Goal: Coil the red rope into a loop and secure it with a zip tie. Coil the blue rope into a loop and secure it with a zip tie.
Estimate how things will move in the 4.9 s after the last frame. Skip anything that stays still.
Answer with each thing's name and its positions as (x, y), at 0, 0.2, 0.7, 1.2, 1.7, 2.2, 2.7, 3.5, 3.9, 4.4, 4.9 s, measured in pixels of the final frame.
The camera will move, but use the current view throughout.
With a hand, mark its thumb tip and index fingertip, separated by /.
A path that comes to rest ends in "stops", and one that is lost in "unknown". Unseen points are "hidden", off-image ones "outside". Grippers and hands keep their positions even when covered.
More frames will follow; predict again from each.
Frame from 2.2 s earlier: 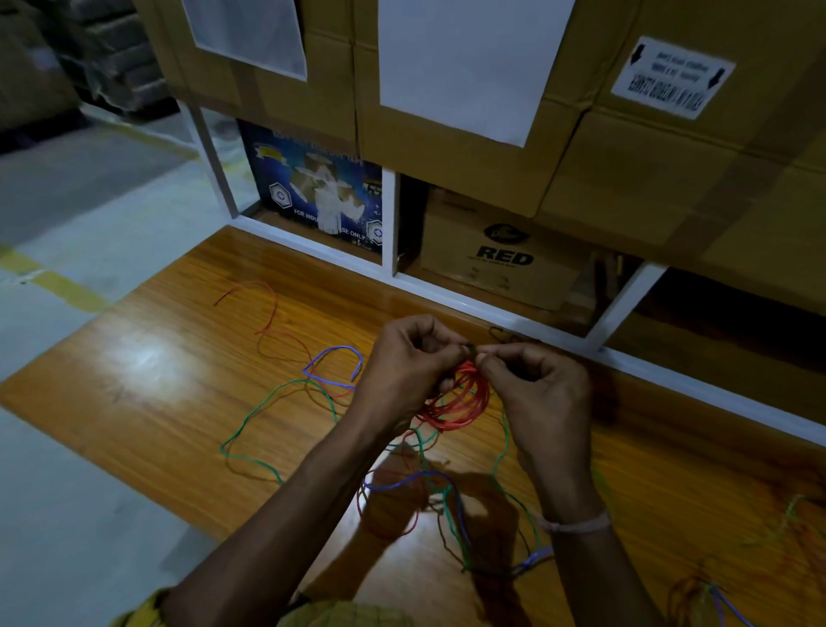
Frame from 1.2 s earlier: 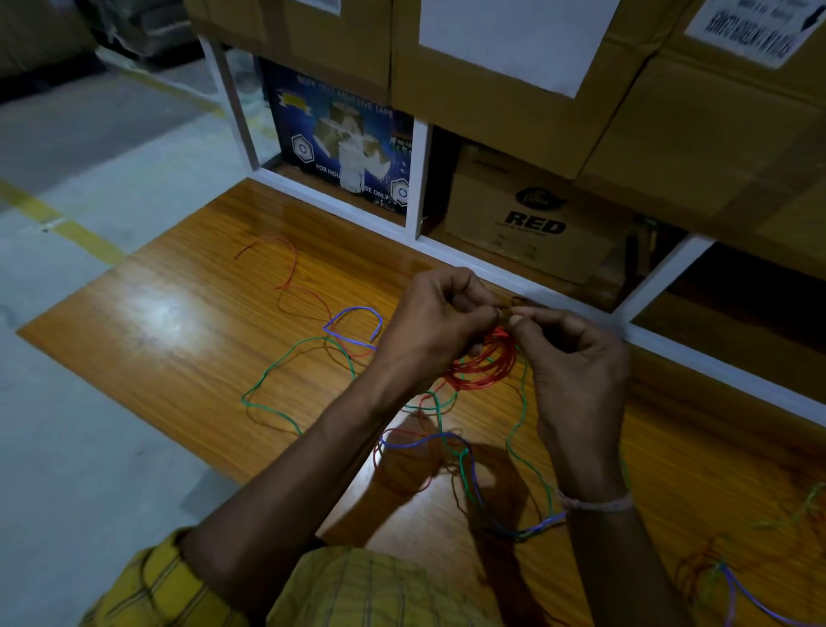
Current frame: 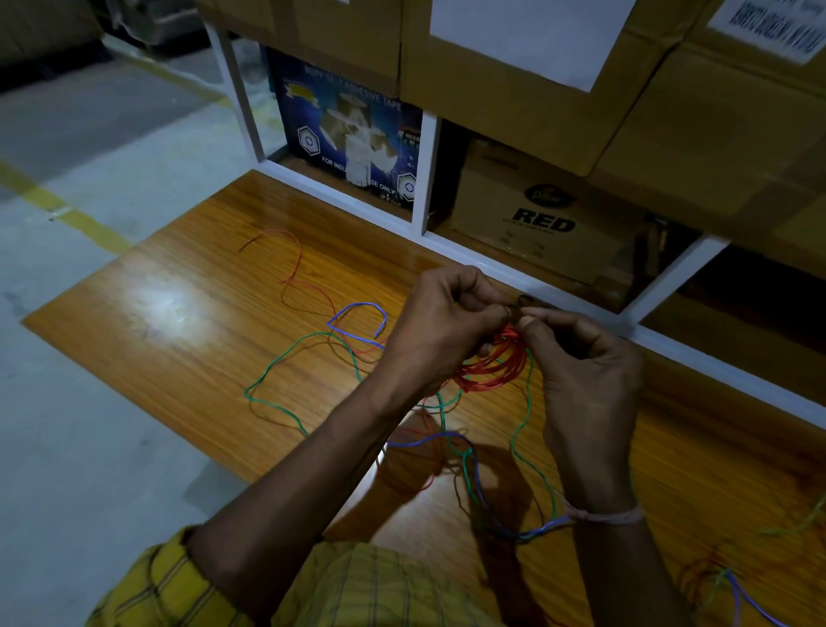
red rope: (494, 359) (495, 361) (494, 362) (489, 357) (489, 357) (488, 348) (478, 274) (476, 282) stops
blue rope: (432, 438) (432, 438) (432, 438) (432, 438) (432, 438) (432, 438) (432, 438) (432, 438) (432, 438) (317, 305) (355, 327)
black zip tie: (515, 314) (516, 314) (521, 316) (515, 316) (516, 313) (501, 316) (494, 241) (482, 260) stops
left hand: (500, 311)/(499, 314) (500, 313)/(500, 316) (508, 310)/(511, 313) (502, 305)/(516, 310) (496, 304)/(507, 310) (489, 290)/(490, 299) (474, 237)/(476, 242) (391, 280)/(394, 279) (298, 295)/(303, 295) (273, 289)/(273, 286) (330, 293)/(346, 292)
right hand: (533, 322)/(531, 311) (532, 322)/(530, 311) (532, 317)/(555, 307) (529, 320)/(532, 298) (532, 314)/(529, 309) (528, 309)/(520, 316) (490, 269)/(500, 262) (458, 302)/(458, 300) (408, 329)/(387, 320) (325, 332)/(335, 325) (373, 272)/(372, 274)

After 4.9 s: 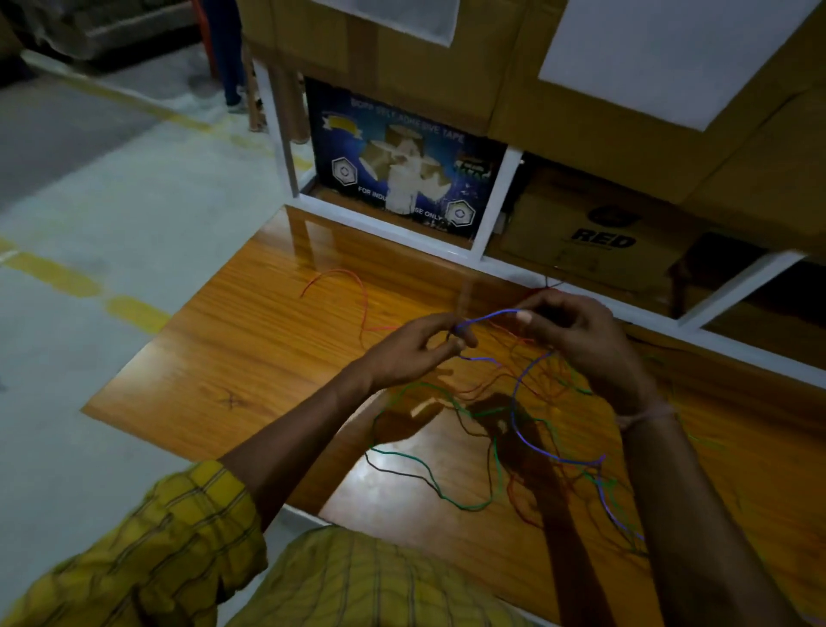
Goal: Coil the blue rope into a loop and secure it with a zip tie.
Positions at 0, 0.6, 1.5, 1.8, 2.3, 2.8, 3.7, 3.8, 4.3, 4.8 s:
blue rope: (519, 381) (553, 426) (585, 357) (579, 371) (649, 324) (597, 304) (621, 334) (621, 318) (623, 297) (648, 339)
left hand: (453, 341)/(466, 338) (534, 286)/(560, 292) (584, 280)/(593, 253) (578, 307)/(585, 278) (581, 322)/(596, 349) (595, 254)/(632, 261) (601, 323)/(623, 348) (608, 311)/(634, 336) (614, 295)/(613, 296) (630, 316)/(636, 344)
right hand: (514, 320)/(511, 322) (535, 352)/(519, 381) (529, 400)/(538, 391) (553, 404)/(550, 390) (694, 315)/(687, 329) (552, 380)/(540, 393) (654, 322)/(644, 329) (645, 321)/(630, 333) (571, 429)/(565, 416) (700, 320)/(687, 335)

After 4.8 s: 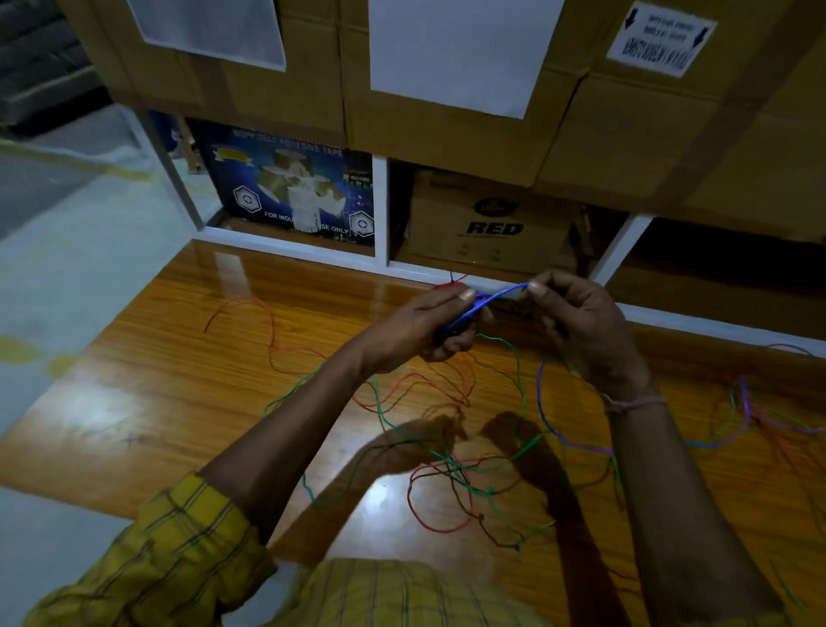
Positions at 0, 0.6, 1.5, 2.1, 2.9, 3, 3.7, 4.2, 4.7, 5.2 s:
blue rope: (472, 312) (458, 268) (463, 297) (447, 278) (461, 289) (462, 282) (441, 299) (440, 310) (436, 277) (455, 306)
left hand: (467, 293)/(485, 320) (457, 251)/(481, 245) (449, 258)/(481, 292) (475, 290)/(469, 293) (457, 271)/(480, 297) (462, 263)/(486, 284) (453, 300)/(444, 312) (435, 286)/(440, 315) (453, 260)/(462, 277) (453, 287)/(453, 317)
right hand: (529, 287)/(522, 303) (447, 373)/(441, 375) (501, 325)/(495, 326) (467, 368)/(473, 372) (493, 303)/(482, 316) (479, 317)/(470, 331) (480, 332)/(482, 343) (496, 320)/(488, 323) (427, 384)/(418, 391) (478, 304)/(484, 312)

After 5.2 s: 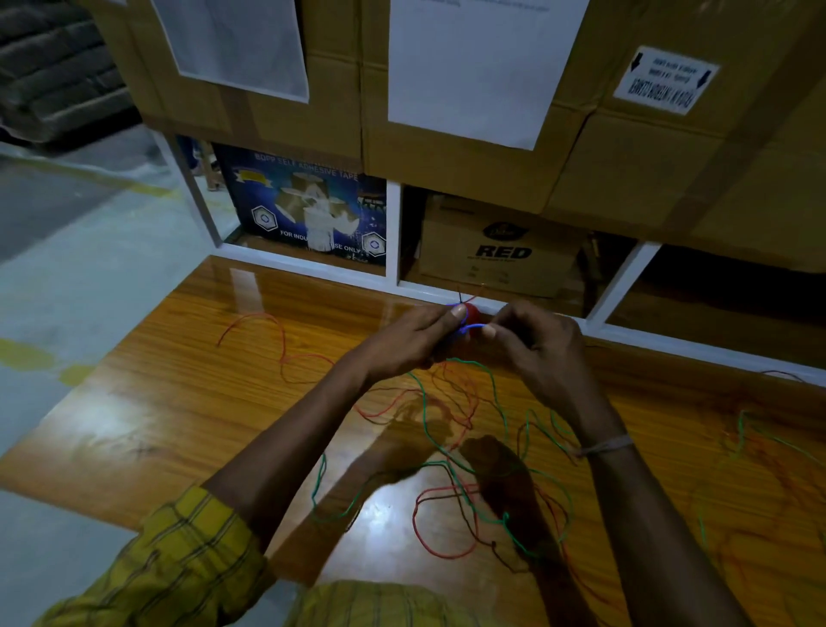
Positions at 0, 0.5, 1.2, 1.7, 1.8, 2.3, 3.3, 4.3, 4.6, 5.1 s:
blue rope: (465, 328) (468, 353) (510, 411) (493, 394) (492, 389) (488, 386) (506, 386) (522, 414) (527, 416) (520, 411)
black zip tie: hidden hidden (545, 329) (545, 329) (545, 329) (532, 324) (539, 321) (527, 367) (536, 374) (541, 365)
left hand: (463, 309)/(462, 339) (474, 300)/(469, 321) (505, 365)/(496, 373) (486, 355)/(484, 360) (484, 354)/(484, 357) (480, 345)/(474, 353) (494, 343)/(489, 350) (501, 366)/(501, 367) (507, 369)/(515, 377) (519, 355)/(522, 366)
right hand: (487, 327)/(493, 335) (505, 330)/(511, 330) (532, 394)/(541, 388) (569, 350)/(561, 347) (563, 347)/(554, 347) (537, 333)/(535, 337) (554, 328)/(547, 322) (542, 378)/(545, 388) (547, 382)/(550, 391) (551, 386)/(563, 367)

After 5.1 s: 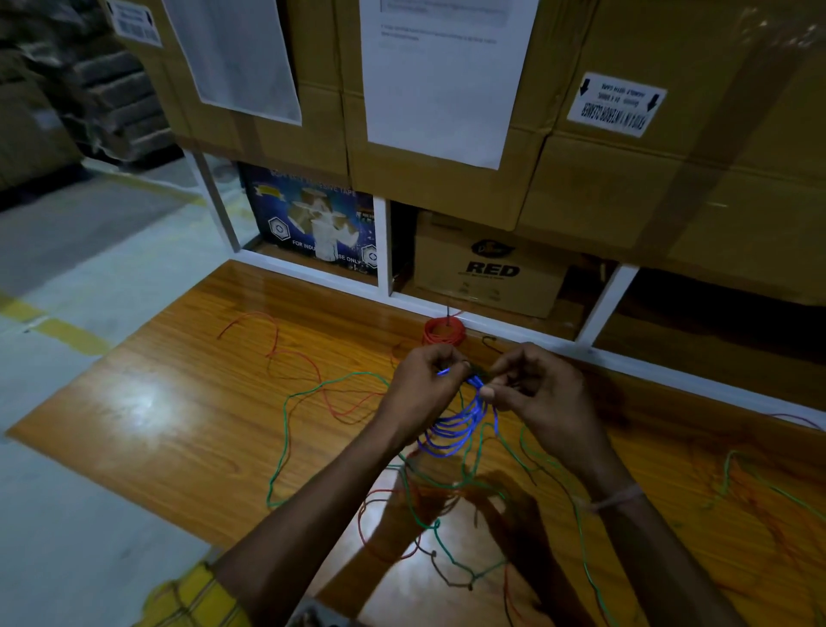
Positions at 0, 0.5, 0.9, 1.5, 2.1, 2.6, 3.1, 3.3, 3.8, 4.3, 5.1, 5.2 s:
blue rope: (454, 416) (459, 426) (457, 425) (461, 420) (460, 420) (457, 415) (462, 421) (462, 424) (460, 433) (461, 425) (433, 382) (422, 366)
black zip tie: (476, 372) (478, 371) (475, 369) (475, 367) (476, 368) (480, 373) (489, 377) (495, 380) (500, 371) (486, 372) (432, 318) (414, 308)
left hand: (463, 362)/(464, 374) (466, 366)/(467, 368) (462, 364)/(460, 371) (466, 362)/(462, 363) (468, 364)/(463, 364) (470, 366)/(468, 368) (479, 373)/(479, 374) (483, 378)/(481, 377) (482, 379)/(481, 380) (465, 371)/(459, 381) (414, 339)/(417, 343) (396, 331)/(404, 330)
right hand: (486, 395)/(498, 376) (492, 373)/(525, 351) (488, 372)/(492, 366) (485, 373)/(488, 372) (486, 373)/(487, 373) (489, 379)/(490, 373) (502, 378)/(496, 377) (509, 370)/(500, 364) (513, 352)/(510, 357) (509, 342)/(506, 351) (441, 377)/(443, 369) (431, 360)/(430, 354)

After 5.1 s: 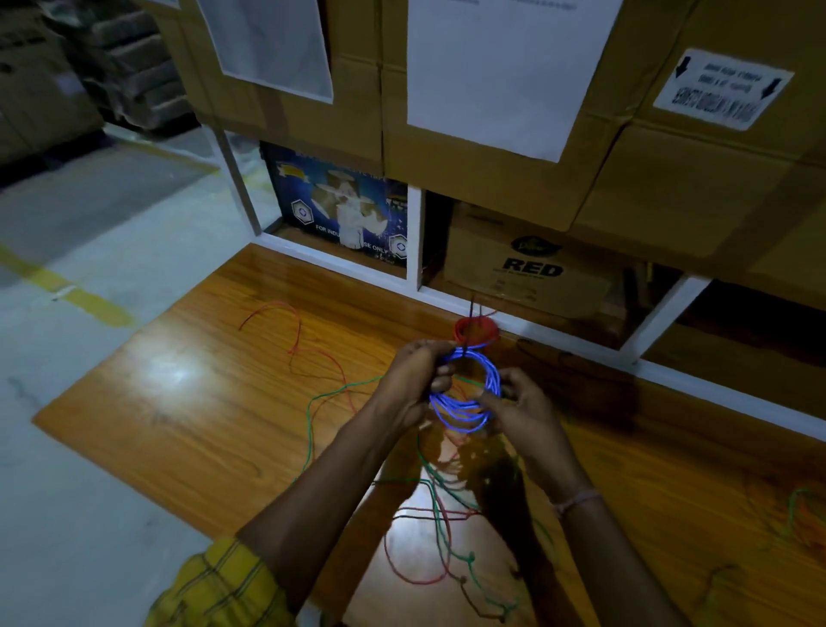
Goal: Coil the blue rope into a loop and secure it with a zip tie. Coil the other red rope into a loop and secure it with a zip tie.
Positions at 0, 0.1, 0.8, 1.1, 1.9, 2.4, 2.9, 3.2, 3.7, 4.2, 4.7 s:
blue rope: (465, 390) (452, 371) (418, 318) (412, 317) (413, 315) (413, 315) (413, 315) (413, 315) (413, 315) (413, 315) hidden
red rope: (346, 388) (346, 388) (346, 388) (346, 388) (304, 338) (393, 287) (417, 327) (440, 346) (416, 399) (464, 373) (435, 355)
black zip tie: (469, 323) (448, 311) (396, 290) (389, 289) stops
left hand: (450, 349)/(455, 355) (430, 338)/(440, 339) (379, 317)/(392, 313) (349, 313)/(361, 306) (316, 336)/(322, 336) (348, 346)/(347, 356) (372, 323)/(385, 319) (388, 299)/(408, 294) (432, 323)/(448, 322) (452, 360)/(464, 381) (434, 307)/(456, 300)
right hand: (478, 392)/(481, 384) (467, 372)/(467, 366) (426, 325)/(421, 321) (413, 327)/(409, 304) (347, 358)/(347, 359) (458, 304)/(444, 301) (493, 360)/(482, 341) (494, 388)/(485, 391) (453, 436)/(438, 435) (522, 337)/(552, 354) (455, 418)/(470, 439)

